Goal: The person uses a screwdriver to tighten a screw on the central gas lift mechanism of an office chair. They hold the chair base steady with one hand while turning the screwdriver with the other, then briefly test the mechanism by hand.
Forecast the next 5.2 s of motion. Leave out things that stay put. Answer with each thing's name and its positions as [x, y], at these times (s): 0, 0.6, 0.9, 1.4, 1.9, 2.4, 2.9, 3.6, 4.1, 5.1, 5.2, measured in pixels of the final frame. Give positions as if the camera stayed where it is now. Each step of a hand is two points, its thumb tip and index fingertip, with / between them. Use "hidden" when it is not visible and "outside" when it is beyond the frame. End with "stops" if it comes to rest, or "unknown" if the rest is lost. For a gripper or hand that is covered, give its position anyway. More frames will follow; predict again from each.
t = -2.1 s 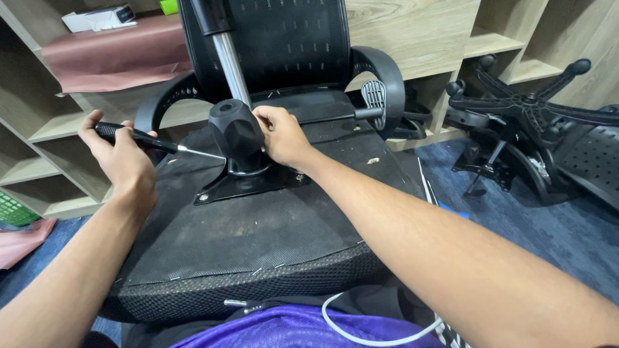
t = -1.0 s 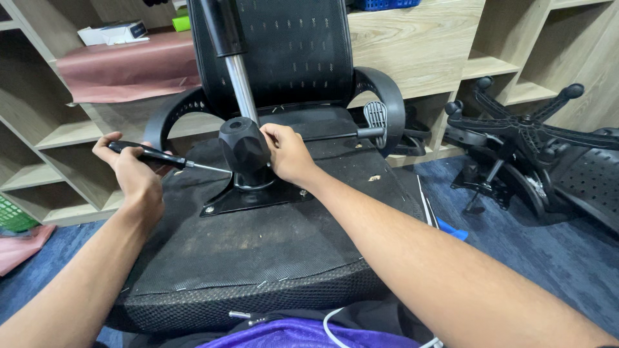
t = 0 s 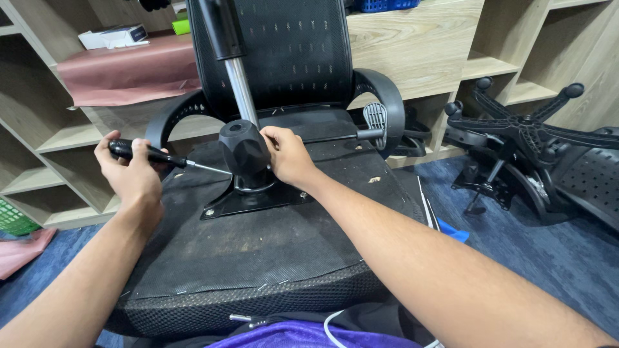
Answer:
left hand: [139, 144]/[118, 135] [130, 139]/[119, 132] [126, 151]/[126, 134] [122, 145]/[120, 132] [120, 142]/[123, 137] [126, 149]/[122, 138] [132, 137]/[129, 143] [120, 152]/[127, 140] [127, 151]/[122, 126] [132, 149]/[129, 138] [137, 147]/[128, 139]

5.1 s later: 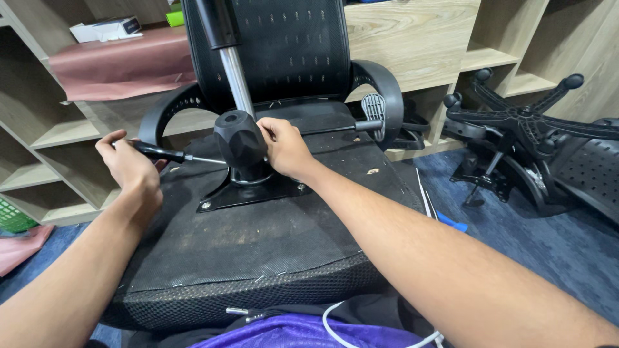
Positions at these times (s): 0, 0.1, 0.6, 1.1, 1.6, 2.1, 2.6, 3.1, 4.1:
left hand: [125, 143]/[122, 132] [131, 142]/[121, 133] [126, 140]/[114, 123] [124, 135]/[114, 123] [120, 142]/[116, 125] [112, 140]/[118, 129] [108, 140]/[118, 128] [118, 148]/[121, 133] [125, 137]/[117, 132]
right hand: [250, 126]/[252, 141] [249, 128]/[252, 139] [258, 147]/[255, 139] stops

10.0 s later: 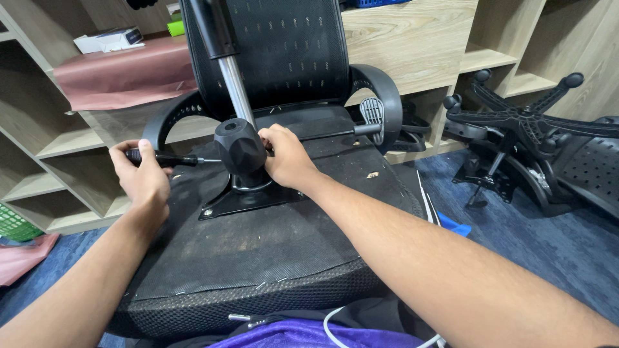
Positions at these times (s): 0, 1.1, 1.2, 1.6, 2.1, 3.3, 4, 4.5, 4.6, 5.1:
black-handled screwdriver: [180, 160] [182, 160] [182, 160] [183, 155] [182, 155] [180, 160] [154, 155] [152, 156] [151, 156] [166, 151]
left hand: [145, 147]/[140, 149] [137, 151]/[141, 147] [141, 152]/[132, 138] [151, 145]/[134, 138] [152, 145]/[139, 138] [145, 148]/[137, 146] [106, 141]/[99, 145] [94, 129]/[95, 120] [86, 127]/[89, 119] [112, 127]/[106, 116]

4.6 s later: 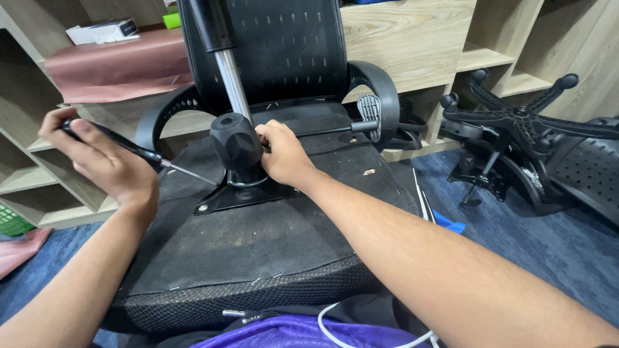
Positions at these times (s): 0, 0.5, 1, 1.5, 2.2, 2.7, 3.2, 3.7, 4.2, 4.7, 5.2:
black-handled screwdriver: [141, 152] [156, 147] [158, 158] [154, 150] [150, 151] [153, 148] [156, 147] [152, 154] [152, 154] [164, 141] [164, 142]
left hand: [72, 121]/[75, 113] [100, 122]/[93, 110] [127, 130]/[103, 125] [115, 133]/[98, 118] [122, 125]/[75, 110] [127, 131]/[92, 112] [120, 128]/[91, 101] [111, 141]/[91, 114] [109, 137]/[94, 118] [156, 134]/[133, 118] [186, 140]/[152, 123]

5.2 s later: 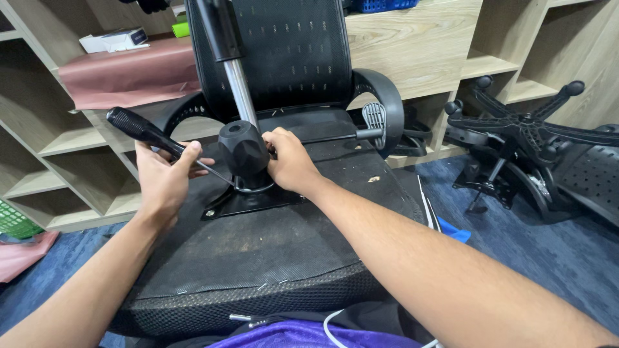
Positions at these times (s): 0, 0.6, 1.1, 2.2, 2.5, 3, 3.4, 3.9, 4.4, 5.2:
left hand: [195, 146]/[162, 129] [181, 141]/[170, 132] [190, 141]/[182, 132] [180, 144]/[191, 140] [190, 143]/[190, 139] [201, 148]/[112, 114] [186, 145]/[107, 117] [178, 146]/[110, 114] [155, 139]/[105, 117] [158, 141]/[109, 118]

